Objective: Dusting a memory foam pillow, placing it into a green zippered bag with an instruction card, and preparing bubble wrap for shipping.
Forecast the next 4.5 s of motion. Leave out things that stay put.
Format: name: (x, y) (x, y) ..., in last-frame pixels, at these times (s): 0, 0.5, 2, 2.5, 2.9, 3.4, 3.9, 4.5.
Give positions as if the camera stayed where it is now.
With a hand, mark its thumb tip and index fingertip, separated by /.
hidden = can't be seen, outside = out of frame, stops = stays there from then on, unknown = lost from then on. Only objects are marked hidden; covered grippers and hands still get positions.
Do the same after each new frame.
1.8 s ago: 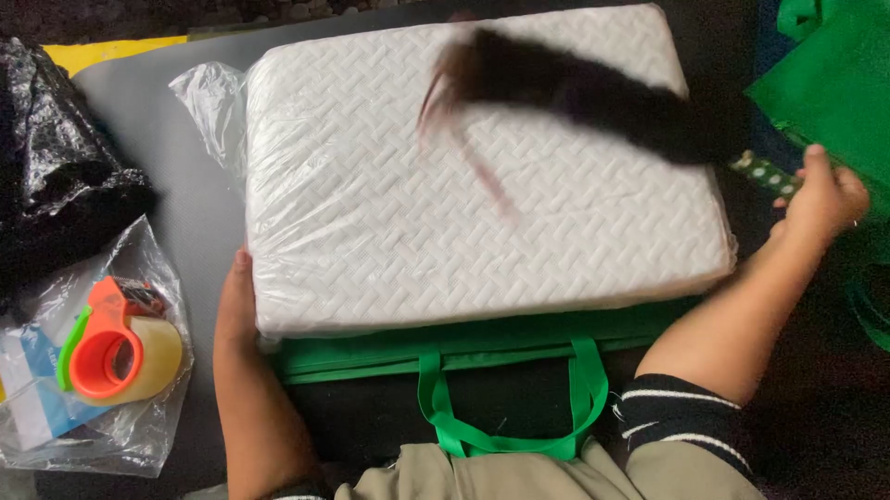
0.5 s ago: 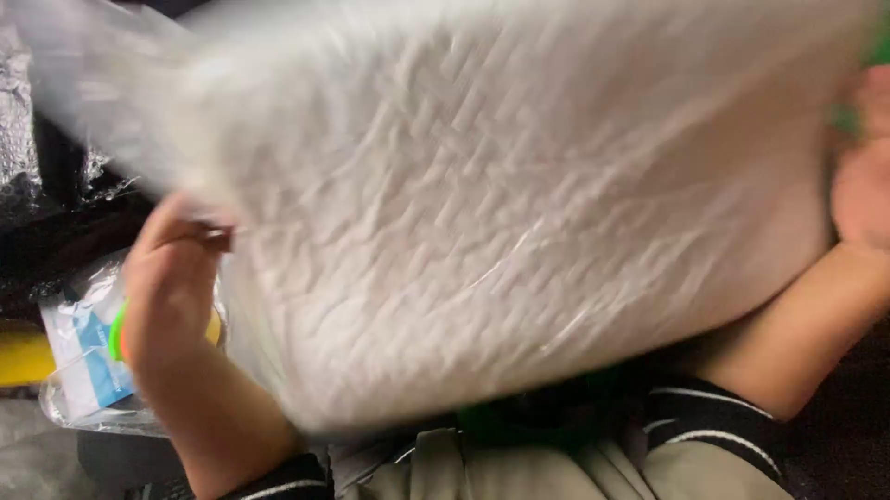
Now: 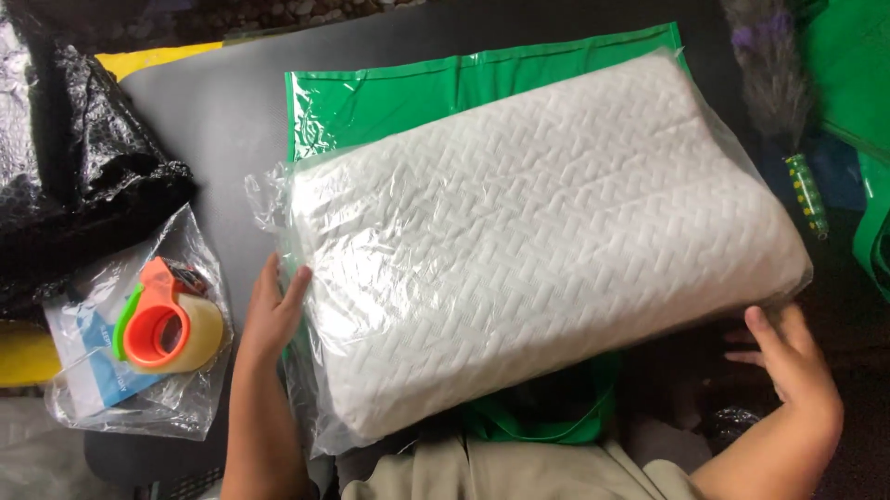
white plastic-wrapped foam pillow: (542, 243) (517, 230) (538, 181) (594, 217) (633, 242) (676, 269) (737, 261) (746, 264)
green zippered bag with clear window: (466, 86) (466, 86) (466, 86) (503, 189) (412, 147) (382, 159) (394, 169) (394, 169)
left hand: (305, 268)/(274, 253) (313, 297)/(299, 289) (378, 260)/(381, 262) (474, 259)/(469, 207) (384, 211)/(355, 174) (403, 244)/(380, 196) (495, 342)/(511, 306) (512, 345)/(519, 336)
right hand: (751, 310)/(757, 296) (684, 233)/(722, 193) (619, 176)/(604, 188) unknown

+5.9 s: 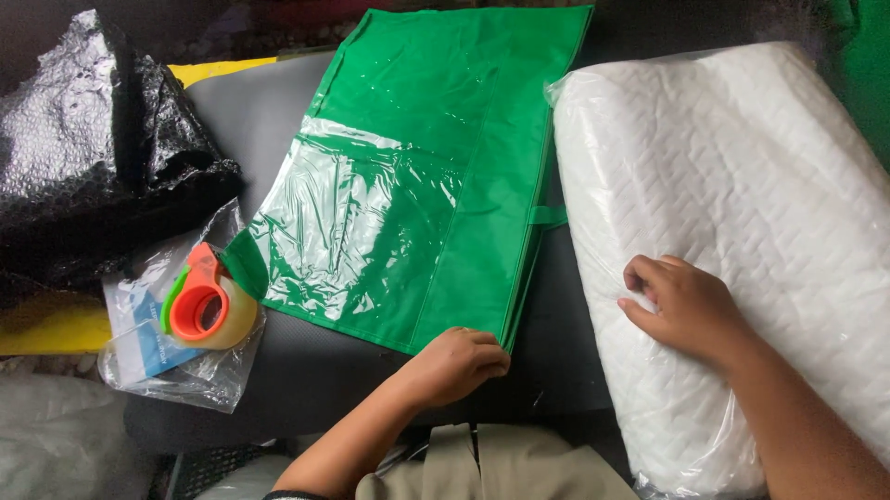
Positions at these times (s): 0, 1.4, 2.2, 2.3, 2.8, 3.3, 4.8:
white plastic-wrapped foam pillow: (730, 264) (733, 264) (706, 282) (689, 273) (654, 206) (642, 192) (585, 166)
left hand: (505, 373)/(504, 372) (445, 181)/(450, 192) (533, 240)/(524, 210) (541, 253)/(530, 211) (502, 327)/(490, 297) (489, 362)/(479, 353) (483, 341)/(464, 349)
right hand: (626, 306)/(637, 293) (669, 326)/(685, 330) (578, 335)/(574, 339) (568, 313)/(565, 315) (540, 202)/(534, 198) (520, 206)/(524, 195) (456, 357)/(474, 350)

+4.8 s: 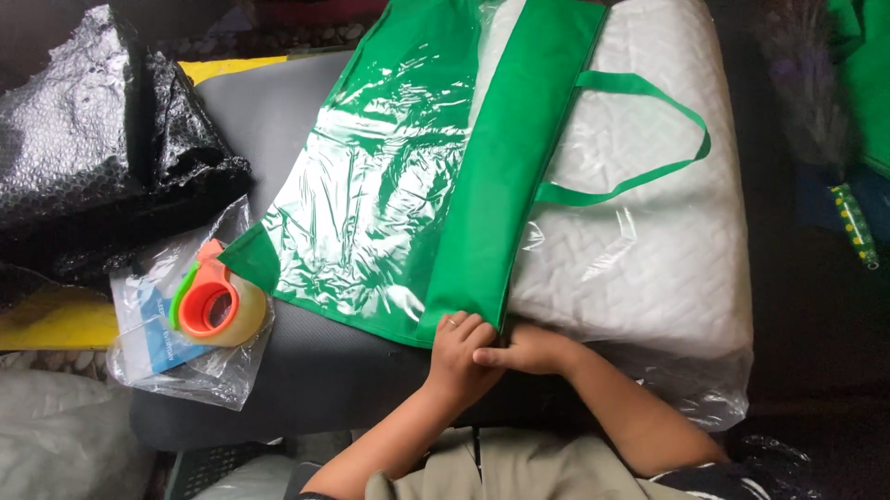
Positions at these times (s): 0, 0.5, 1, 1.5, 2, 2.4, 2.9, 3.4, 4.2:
white plastic-wrapped foam pillow: (605, 169) (593, 168) (540, 182) (504, 153) (472, 174) (462, 201) (468, 219) (473, 238) (492, 174)
green zippered bag with clear window: (431, 167) (421, 165) (422, 161) (406, 157) (414, 167) (425, 183) (449, 195) (461, 202) (493, 196)
left hand: (503, 343)/(483, 351) (493, 339)/(474, 347) (478, 337)/(462, 340) (468, 350)/(457, 349) (342, 386)/(342, 379) (299, 360)/(280, 345) (379, 350)/(363, 345) (617, 418)/(653, 415) (690, 276)/(700, 241)
right hand: (474, 359)/(489, 353) (726, 341)/(759, 330) (559, 359)/(540, 354) (433, 298)/(416, 285) (438, 366)/(415, 349) (657, 161)/(665, 107) (673, 202)/(666, 193) (669, 253)/(684, 249) (747, 318)/(744, 308)

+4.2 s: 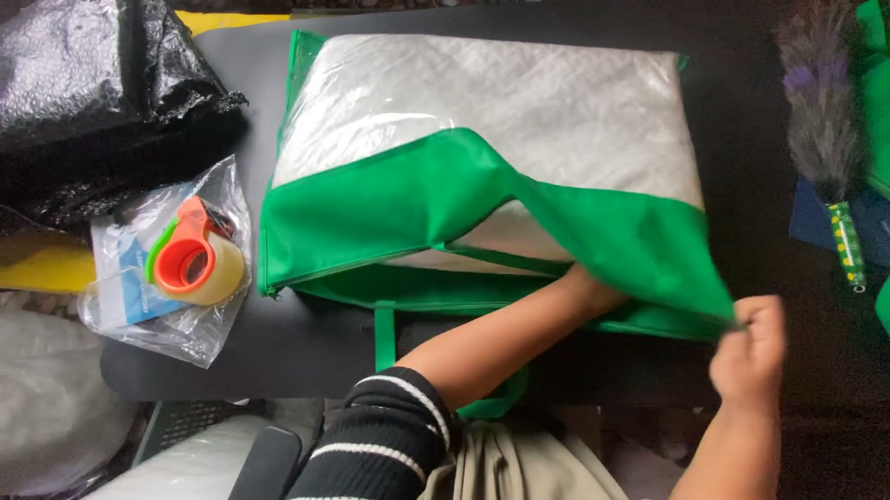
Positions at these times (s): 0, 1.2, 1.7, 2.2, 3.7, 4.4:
white plastic-wrapped foam pillow: (487, 156) (515, 169) (515, 174) (523, 162) (460, 137) (460, 137)
green zippered bag with clear window: (489, 181) (497, 191) (497, 194) (510, 184) (436, 166) (436, 166)
orange tape dispenser with tape roll: (195, 257) (195, 257) (195, 257) (195, 257) (184, 246) (257, 207)
left hand: (682, 285)/(697, 248) (388, 296)/(343, 240) (389, 289)/(350, 241) (393, 270)/(356, 205) (233, 240)/(213, 227) (267, 246)/(249, 226)
right hand: (736, 333)/(734, 323) (713, 287)/(741, 252) (479, 300)/(472, 233) (473, 256)/(469, 202) (490, 222)/(508, 171) (509, 219)/(519, 169)

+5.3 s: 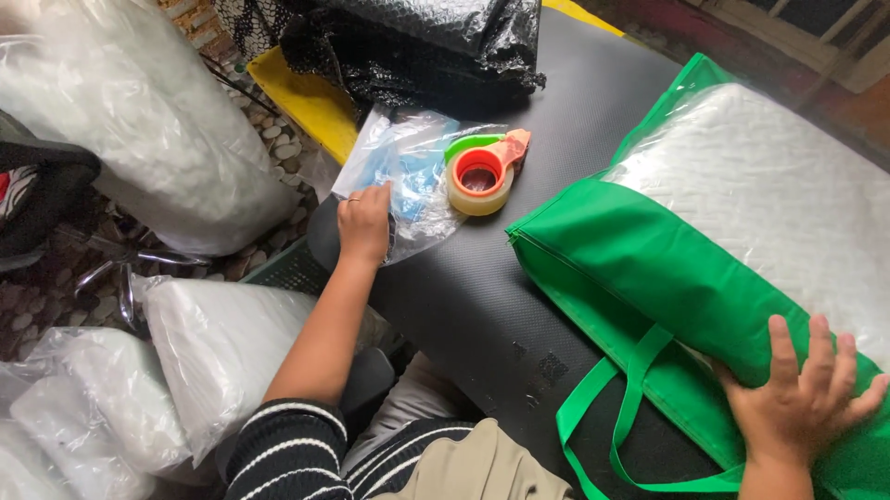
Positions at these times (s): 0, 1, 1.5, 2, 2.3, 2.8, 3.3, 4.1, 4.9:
green zippered bag with clear window: (730, 278) (730, 278) (730, 278) (730, 278) (730, 278) (730, 278) (814, 313) (875, 340) (824, 354)
blue and white instruction card: hidden hidden hidden (391, 195) (379, 220) (755, 383) outside outside (818, 342)
left hand: (376, 209)/(387, 183) (385, 206)/(393, 203) (387, 215)/(395, 217) (385, 231)/(399, 222) (316, 227)/(332, 218) (609, 413)/(608, 422) (594, 392)/(609, 383) (732, 457)/(690, 441) outside/(599, 493)
right hand: (699, 352)/(778, 318) (702, 353)/(784, 319) (700, 354)/(785, 318) (703, 354)/(783, 320) (703, 359)/(786, 320) outside/(703, 410) outside outside (754, 452)/(765, 430)

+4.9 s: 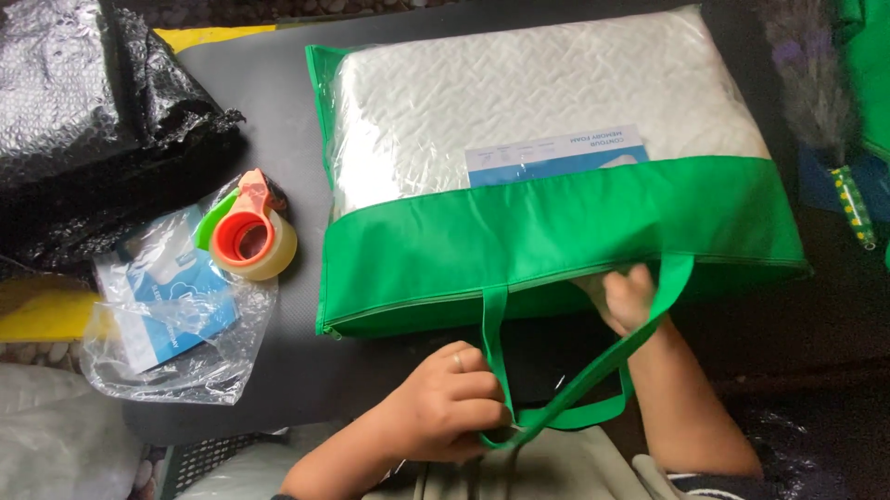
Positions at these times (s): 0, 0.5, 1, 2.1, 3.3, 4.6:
white plastic-wrapped foam pillow: (553, 150) (553, 150) (553, 150) (553, 150) (561, 157) (609, 117)
green zippered bag with clear window: (553, 178) (558, 178) (560, 177) (564, 173) (536, 180) (537, 188)
blue and white instruction card: (559, 164) (564, 164) (551, 110) (554, 104) (544, 109) (544, 111)
left hand: (502, 424)/(498, 421) (329, 292)/(316, 276) (333, 309)/(318, 286) (345, 319)/(339, 312) (299, 304)/(282, 312) (277, 309)/(261, 322)
right hand: (595, 264)/(591, 242) (546, 285)/(570, 268) (544, 192)/(536, 149) (343, 340)/(363, 322) (661, 283)/(674, 303) (692, 310)/(698, 333)

